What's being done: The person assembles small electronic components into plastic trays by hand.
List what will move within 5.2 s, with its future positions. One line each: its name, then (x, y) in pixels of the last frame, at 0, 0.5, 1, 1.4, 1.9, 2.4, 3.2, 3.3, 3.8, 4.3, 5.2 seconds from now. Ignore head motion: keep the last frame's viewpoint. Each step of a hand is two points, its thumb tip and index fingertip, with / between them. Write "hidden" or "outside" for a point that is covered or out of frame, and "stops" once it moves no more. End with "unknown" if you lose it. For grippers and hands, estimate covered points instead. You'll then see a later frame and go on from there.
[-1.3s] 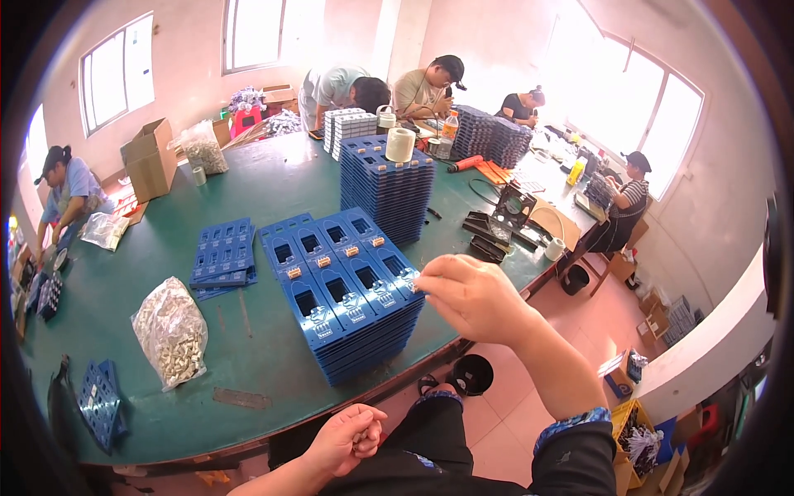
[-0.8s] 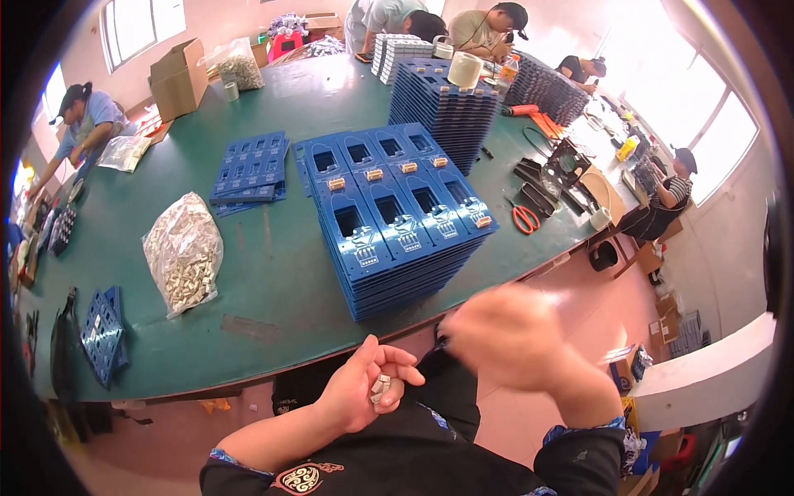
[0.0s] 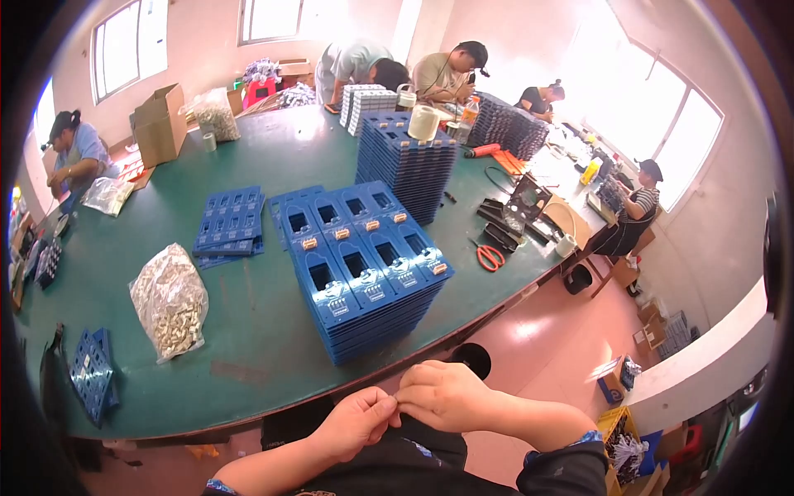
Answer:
small white connector: hidden (418, 346) (411, 280) (408, 278) (404, 281) (412, 281) stops
small white connector: hidden hidden hidden hidden hidden hidden (392, 391) (394, 390) (395, 395) (402, 401) (383, 292)
handful of small white connectors: hidden hidden (364, 420) (360, 420) (356, 411) (361, 412) (372, 403) hidden hidden hidden hidden
left hand: (389, 398)/(392, 413) (383, 399)/(394, 413) (371, 393)/(384, 407) (367, 392)/(380, 406) (340, 370)/(364, 387) (333, 368)/(364, 384) (378, 393)/(395, 386) (379, 397)/(395, 391) (381, 395)/(393, 401) (389, 396)/(403, 403) (370, 395)/(381, 393)
right hand: (405, 405)/(403, 399) (430, 350)/(427, 347) (422, 282)/(424, 274) (421, 282)/(423, 275) (425, 302)/(411, 286) (415, 362)/(398, 352) (401, 396)/(400, 391) (404, 395)/(403, 389) (405, 402)/(399, 391) (409, 404)/(408, 396) (393, 296)/(395, 288)

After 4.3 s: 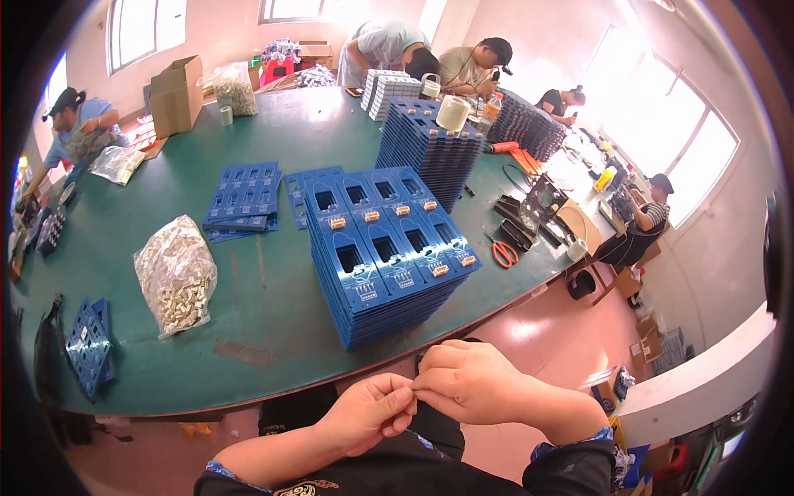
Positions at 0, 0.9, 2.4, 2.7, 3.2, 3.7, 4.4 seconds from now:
small white connector: (413, 391) (404, 280) stops
small white connector: hidden hidden (393, 389) (397, 389) (398, 389) (413, 301) (391, 288)
left hand: (402, 385)/(415, 393) (379, 383)/(390, 382) (358, 375)/(392, 368) (372, 384)/(400, 390) (377, 388)/(395, 393) (367, 381)/(395, 386) (364, 381)/(384, 386)
right hand: (423, 395)/(422, 386) (417, 284)/(419, 276) (394, 392)/(386, 381) (397, 393)/(391, 383) (397, 397)/(392, 384) (410, 314)/(408, 302) (389, 294)/(389, 285)

